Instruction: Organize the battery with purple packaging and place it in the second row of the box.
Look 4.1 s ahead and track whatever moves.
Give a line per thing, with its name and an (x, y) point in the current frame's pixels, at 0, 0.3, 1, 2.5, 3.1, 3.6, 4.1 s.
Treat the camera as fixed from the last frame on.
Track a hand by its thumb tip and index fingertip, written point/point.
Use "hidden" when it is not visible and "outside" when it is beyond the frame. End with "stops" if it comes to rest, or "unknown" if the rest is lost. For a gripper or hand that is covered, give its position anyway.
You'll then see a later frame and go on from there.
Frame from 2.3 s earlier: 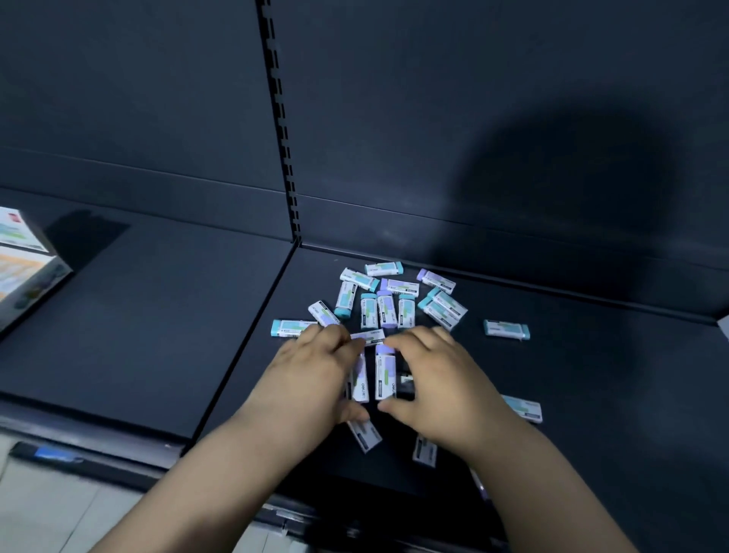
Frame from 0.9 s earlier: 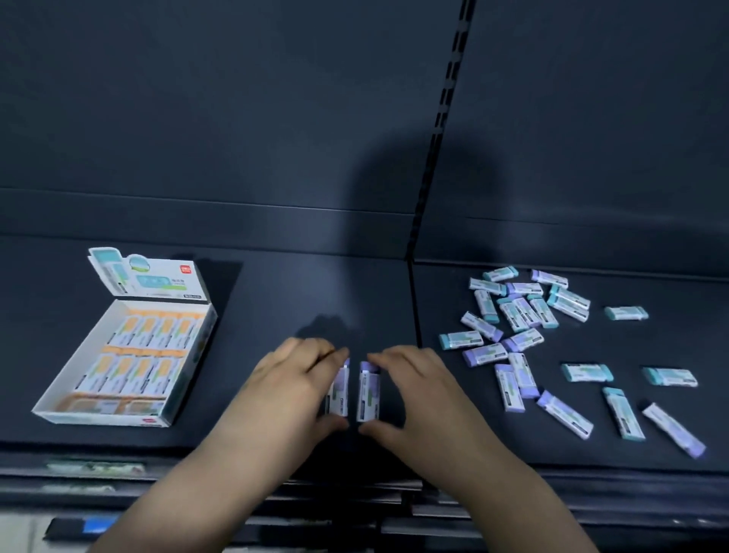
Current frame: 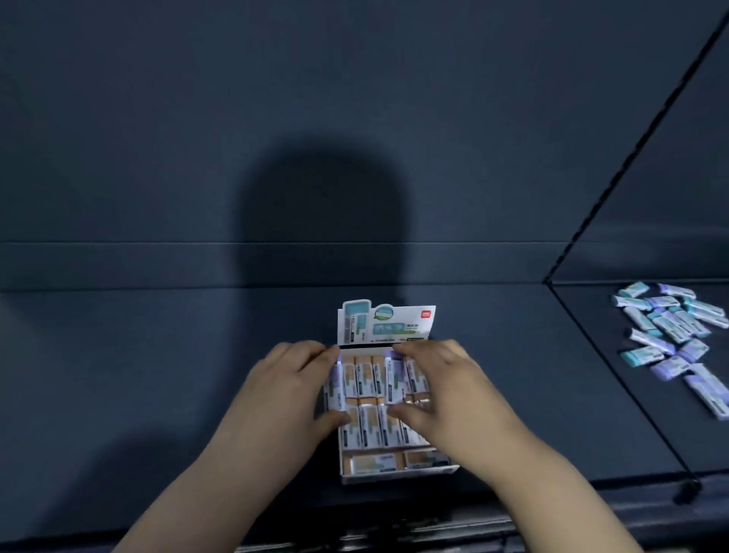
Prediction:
purple-and-white battery pack: (336, 385) (351, 385) (349, 373) (344, 368) stops
purple-and-white battery pack: (395, 377) (384, 377) (369, 377) (363, 369) stops
left hand: (353, 414)/(345, 336) (375, 400)/(372, 334) (345, 453)/(351, 421) (372, 426)/(362, 392) (472, 458)/(459, 412) (705, 487)/(666, 429) (716, 407)/(686, 360)
right hand: (381, 401)/(383, 336) (374, 394)/(373, 347) (364, 392)/(361, 357) (397, 420)/(404, 383) (522, 430)/(530, 374) outside outside

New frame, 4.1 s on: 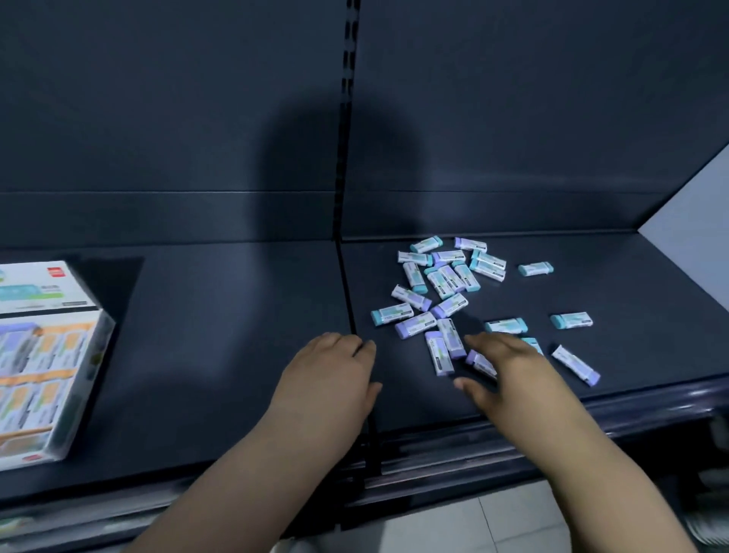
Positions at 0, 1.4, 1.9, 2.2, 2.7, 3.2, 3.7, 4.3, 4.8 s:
purple-and-white battery pack: (439, 352) (432, 349) (436, 348) (434, 349) (431, 351) (435, 344) (381, 347) (194, 399) (131, 380)
purple-and-white battery pack: (451, 337) (451, 338) (457, 313) (450, 330) (450, 338) (453, 331) (402, 344) (227, 387) (147, 367)
left hand: (389, 364)/(385, 315) (440, 355)/(428, 321) (443, 346)/(431, 313) (438, 347)/(427, 309) (439, 357)/(425, 308) (453, 354)/(432, 305) (399, 382)/(378, 330) (193, 468)/(187, 378) (140, 463)/(127, 371)
right hand: (455, 376)/(460, 335) (445, 349)/(430, 315) (457, 286)/(437, 286) (450, 313)/(448, 316) (444, 334)/(432, 315) (452, 350)/(431, 309) (394, 368)/(376, 317) (205, 427)/(214, 341) (126, 409)/(124, 317)

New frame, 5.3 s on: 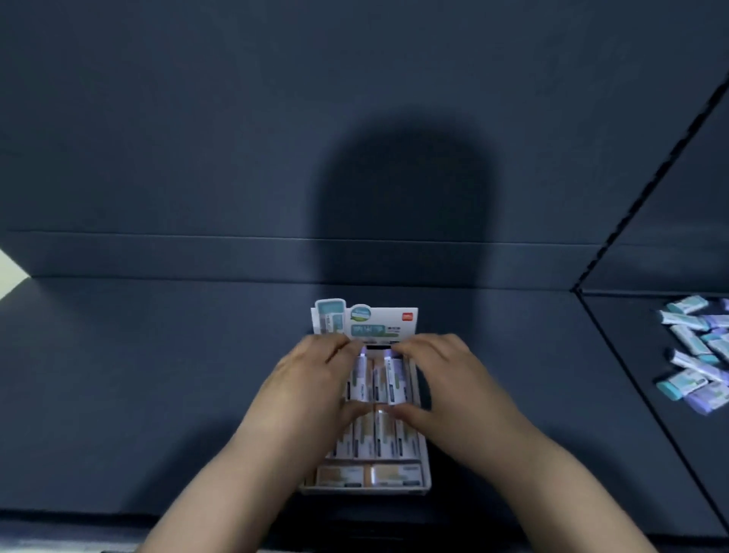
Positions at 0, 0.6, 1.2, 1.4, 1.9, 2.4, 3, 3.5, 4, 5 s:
purple-and-white battery pack: (709, 397) (709, 397) (709, 397) (709, 397) (709, 397) (709, 397) (709, 397) (709, 397) (709, 397) outside
left hand: (362, 438)/(352, 360) (386, 394)/(380, 336) (379, 413)/(362, 385) (372, 420)/(360, 380) (375, 412)/(369, 363) (518, 452)/(502, 406) (625, 498)/(596, 428) (666, 482)/(650, 426) (709, 438)/(699, 407) (727, 403)/outside
right hand: (379, 403)/(380, 336) (386, 415)/(383, 378) (383, 413)/(382, 384) (384, 413)/(381, 388) (378, 396)/(381, 361) (561, 412)/(553, 351) (711, 447)/(687, 384) outside outside outside

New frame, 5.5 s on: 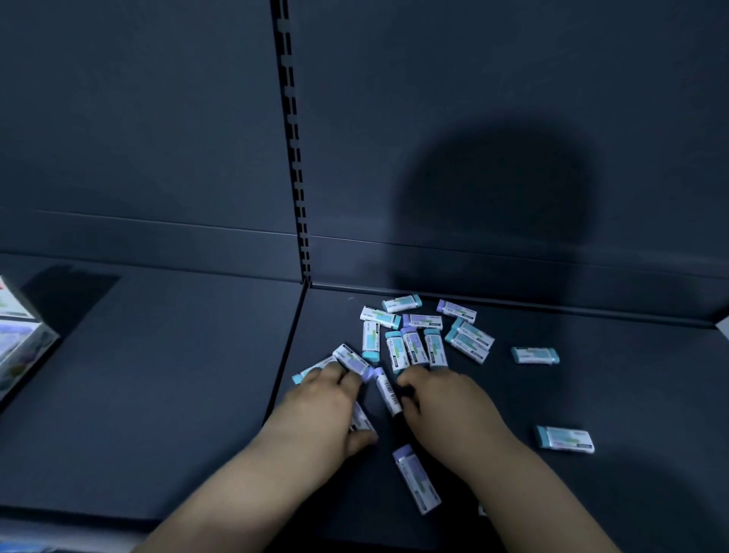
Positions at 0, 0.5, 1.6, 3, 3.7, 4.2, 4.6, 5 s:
purple-and-white battery pack: (360, 418) (360, 414) (371, 407) outside outside outside outside hidden
purple-and-white battery pack: (387, 391) (394, 392) (399, 397) outside outside outside outside (2, 351)
left hand: (385, 419)/(374, 354) (379, 425)/(380, 350) (385, 427)/(373, 360) outside outside outside outside outside
right hand: (398, 383)/(393, 370) (395, 374)/(389, 352) (392, 428)/(379, 360) outside outside outside outside outside/(10, 330)

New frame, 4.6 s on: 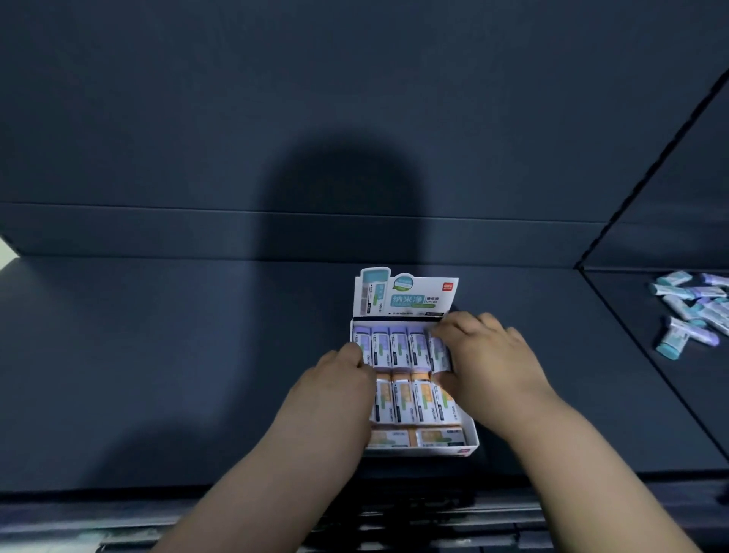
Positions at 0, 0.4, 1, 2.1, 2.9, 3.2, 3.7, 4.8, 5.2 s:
purple-and-white battery pack: (372, 399) hidden hidden (358, 391) stops
purple-and-white battery pack: outside outside outside outside outside outside outside outside (725, 369)
purple-and-white battery pack: (694, 331) (694, 331) (694, 331) (694, 331) (694, 331) (694, 331) (694, 331) (694, 329) outside
left hand: (362, 401)/(374, 374) (369, 392)/(378, 377) (384, 395)/(377, 370) outside/(705, 322) outside outside outside outside/(714, 334) outside/(704, 331)
right hand: (428, 361)/(419, 311) (438, 352)/(429, 327) (427, 355)/(435, 303) outside/(726, 333) outside outside outside (710, 333)/(698, 321) outside

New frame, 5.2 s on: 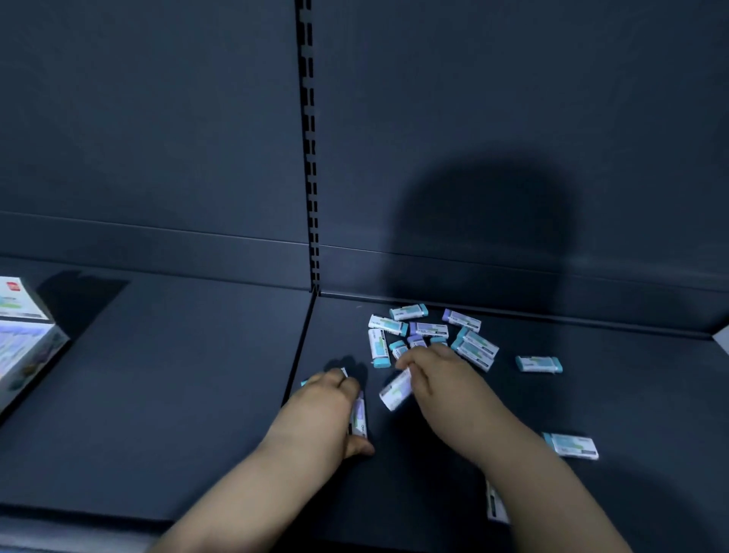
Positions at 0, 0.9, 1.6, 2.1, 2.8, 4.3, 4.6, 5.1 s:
purple-and-white battery pack: (359, 415) (370, 413) (361, 411) (276, 441) outside outside outside outside
purple-and-white battery pack: (398, 389) (385, 412) (383, 413) (320, 425) outside outside outside outside
left hand: (381, 433)/(370, 370) (397, 433)/(378, 374) (367, 426)/(377, 369) (297, 460)/(307, 377) outside outside outside outside
right hand: (411, 359)/(393, 357) (370, 434)/(377, 375) (368, 442)/(376, 377) (299, 467)/(309, 378) outside outside outside outside

